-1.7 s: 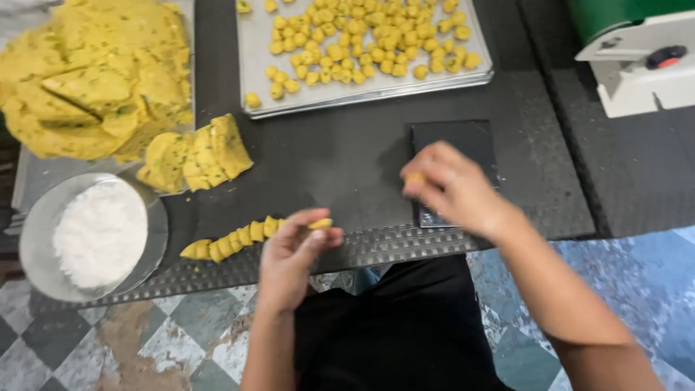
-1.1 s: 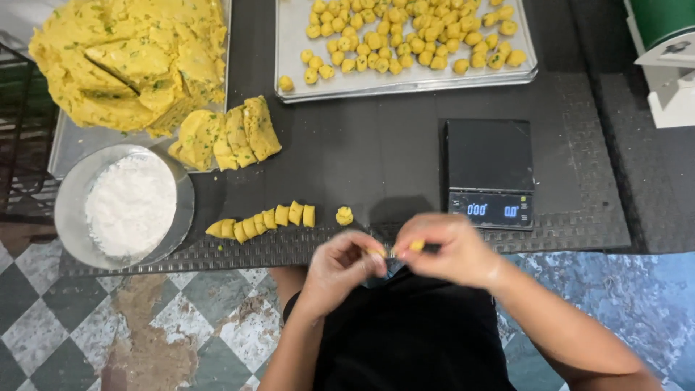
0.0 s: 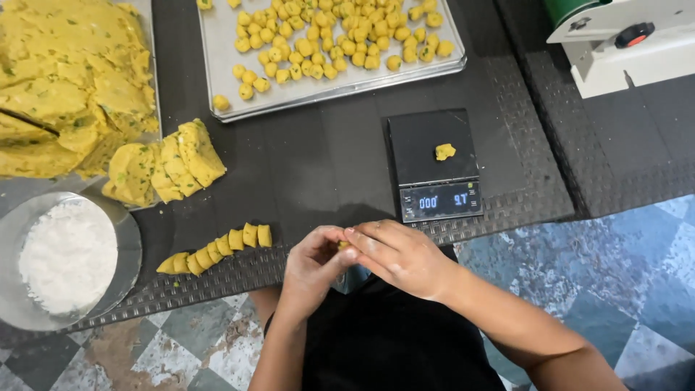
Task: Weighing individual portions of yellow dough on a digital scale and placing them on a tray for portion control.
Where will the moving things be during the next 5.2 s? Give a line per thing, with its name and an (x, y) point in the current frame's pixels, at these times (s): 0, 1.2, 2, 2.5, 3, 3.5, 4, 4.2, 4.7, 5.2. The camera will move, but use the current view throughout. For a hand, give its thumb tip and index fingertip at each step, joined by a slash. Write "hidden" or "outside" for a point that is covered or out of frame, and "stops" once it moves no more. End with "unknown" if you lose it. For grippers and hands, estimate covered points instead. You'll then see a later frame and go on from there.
yellow dough piece: (444, 152) (444, 152) (444, 152) (444, 152) (444, 152) (395, 169) (367, 210) (368, 212) (362, 213) (374, 218)
small yellow dough scrap: (343, 247) hidden (311, 232) (316, 230) (321, 229) (326, 227) (323, 231) (326, 238) (317, 239) hidden
left hand: (363, 252)/(351, 239) (315, 218)/(322, 220) (324, 225)/(335, 223) (318, 230)/(332, 235) (310, 226)/(319, 235) (352, 218)/(353, 205) (356, 220)/(351, 206) (361, 227)/(350, 210) (350, 224)/(345, 212) (363, 238)/(358, 218)
right hand: (353, 256)/(347, 234) (455, 167)/(451, 135) (509, 134)/(493, 168) (315, 199)/(332, 204) (334, 80)/(326, 71) (388, 180)/(383, 161) (367, 212)/(354, 200) (361, 219)/(355, 204) (357, 231)/(349, 201) (359, 233)/(351, 216)

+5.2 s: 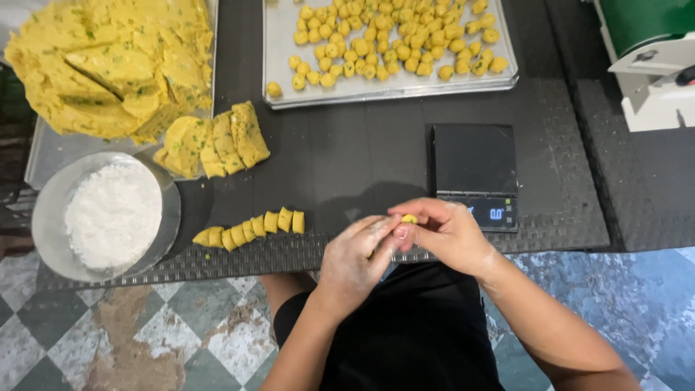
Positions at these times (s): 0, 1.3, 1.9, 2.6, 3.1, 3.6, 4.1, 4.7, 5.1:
yellow dough piece: (408, 219) (480, 153) (465, 178) hidden hidden hidden hidden hidden hidden
small yellow dough scrap: hidden hidden hidden (320, 248) (350, 247) (352, 227) (358, 248) (375, 242) (362, 243)
yellow dough piece: (299, 222) (299, 222) (298, 221) (353, 225) (393, 207) (435, 188) (480, 168) (480, 168) (460, 177)
left hand: (400, 236)/(399, 216) (281, 214)/(299, 218) (301, 235)/(297, 209) (346, 233)/(347, 214) (379, 243)/(376, 234) (346, 220)/(355, 218) (384, 246)/(381, 237) (372, 241)/(374, 233) (318, 211)/(339, 238)
right hand: (397, 231)/(390, 213) (512, 146)/(506, 133) (451, 187)/(450, 170) (401, 180)/(402, 168) (376, 249)/(374, 235) (487, 165)/(472, 180) (391, 248)/(389, 240) (396, 242)/(394, 223) (462, 173)/(462, 163)

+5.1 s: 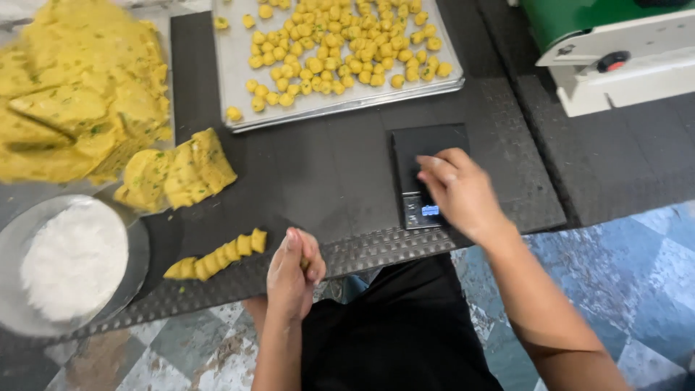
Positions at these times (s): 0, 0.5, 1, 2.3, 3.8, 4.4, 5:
small yellow dough scrap: (336, 254) (321, 257) (305, 259) hidden (303, 225) (304, 236) hidden
yellow dough piece: (417, 178) (394, 192) (369, 207) (337, 231) (439, 167) hidden hidden
left hand: (288, 229)/(313, 253) (271, 230)/(290, 269) (304, 240)/(313, 246) (334, 240)/(331, 220) (293, 228)/(294, 220) (287, 222)/(310, 222) (297, 244)/(307, 250)
right hand: (422, 174)/(421, 165) (372, 247)/(376, 245) (346, 219)/(347, 208) (340, 240)/(335, 227) (472, 153)/(465, 142) (426, 178)/(419, 172) (347, 254)/(355, 254)

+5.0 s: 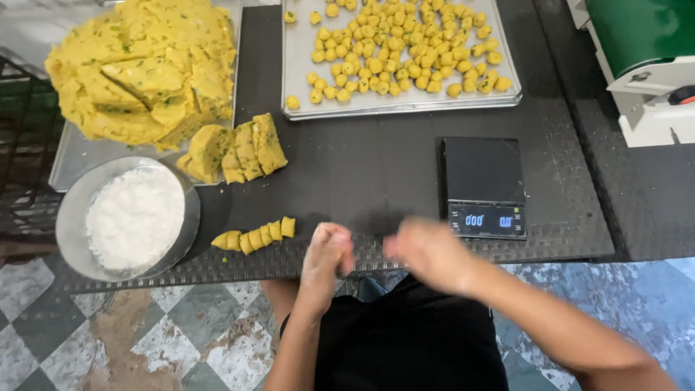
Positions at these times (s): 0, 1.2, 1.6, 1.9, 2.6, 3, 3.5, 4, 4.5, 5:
small yellow dough scrap: hidden (341, 227) (363, 235) (380, 241) (305, 222) (314, 217) (326, 210) (336, 204) stops
yellow dough piece: hidden (438, 213) (482, 172) (482, 172) (480, 174) (483, 174) (475, 171) hidden hidden hidden
yellow dough piece: (288, 227) (288, 227) (288, 227) (288, 227) (290, 225) (290, 225) (365, 208) (370, 205) (361, 208) (361, 208)
left hand: (340, 232)/(347, 239) (346, 232)/(346, 216) (285, 220)/(285, 215) (381, 249)/(379, 235) (311, 227)/(313, 219) (301, 233)/(286, 210) (370, 220)/(363, 191) (356, 216)/(364, 196) (352, 221)/(417, 213) (293, 207)/(365, 191)
right hand: (389, 248)/(394, 250) (434, 231)/(419, 218) (512, 177)/(491, 164) (412, 253)/(409, 232) (495, 174)/(482, 166) (536, 164)/(531, 152) (474, 176)/(475, 166) (452, 193)/(448, 207) (327, 367)/(297, 262) (339, 294)/(321, 276)

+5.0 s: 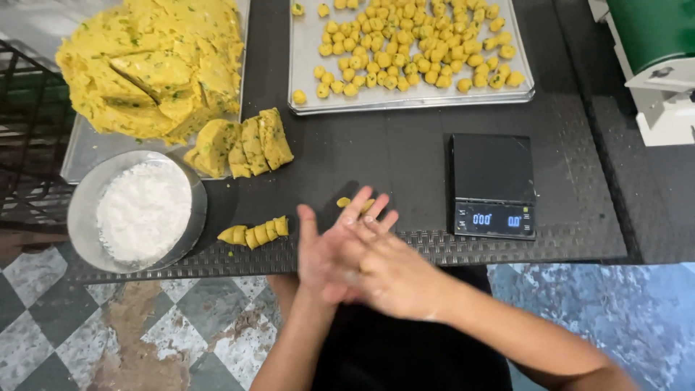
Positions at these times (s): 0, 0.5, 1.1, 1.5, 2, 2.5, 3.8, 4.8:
small yellow dough scrap: (343, 202) (343, 202) (343, 202) (343, 202) (342, 200) (355, 208) (380, 219) hidden
yellow dough piece: (367, 205) (369, 209) (418, 223) (426, 231) (460, 202) (494, 172) (463, 210) (489, 173)
left hand: (299, 206)/(372, 190) (370, 231)/(358, 205) (418, 245)/(412, 221) (418, 249)/(413, 239) (358, 209)/(343, 188) (348, 204)/(356, 195) (379, 219)/(382, 214) (306, 212)/(328, 225)
right hand: (344, 294)/(326, 275) (429, 202)/(437, 181) (403, 237)/(404, 222) (415, 244)/(408, 234) (524, 162)/(507, 184) (548, 164)/(541, 151) (453, 217)/(442, 203) (486, 181)/(485, 168)

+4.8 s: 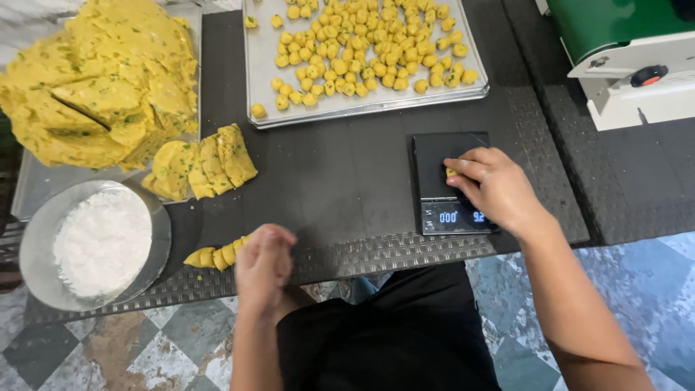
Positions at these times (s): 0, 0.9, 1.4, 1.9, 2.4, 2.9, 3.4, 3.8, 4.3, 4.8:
yellow dough piece: (451, 172) (415, 254) (394, 304) hidden hidden hidden hidden hidden hidden hidden
yellow dough piece: hidden (271, 236) (311, 238) (336, 245) (413, 209) (431, 190) (448, 172) (448, 172) (440, 171) (374, 240)
row of sliced yellow dough: (215, 257) (215, 257) (215, 257) (215, 257) (215, 257) (215, 257) (215, 257) (229, 254) (321, 222) (316, 222)
left hand: (271, 227)/(294, 238) (287, 242)/(276, 228) (312, 245)/(304, 234) (340, 255)/(330, 246) (337, 250)/(331, 230) (345, 254)/(354, 242) (241, 268)/(199, 231) (255, 267)/(230, 230) (347, 231)/(321, 194) (365, 255)/(362, 250)
right hand: (448, 179)/(447, 166) (399, 252)/(410, 263) (375, 316)/(392, 316) (401, 146)/(398, 138) (406, 219)/(397, 212) (476, 171)/(463, 179) (498, 163)/(489, 152) (490, 158)/(483, 151) (437, 177)/(436, 166) (377, 239)/(361, 219)

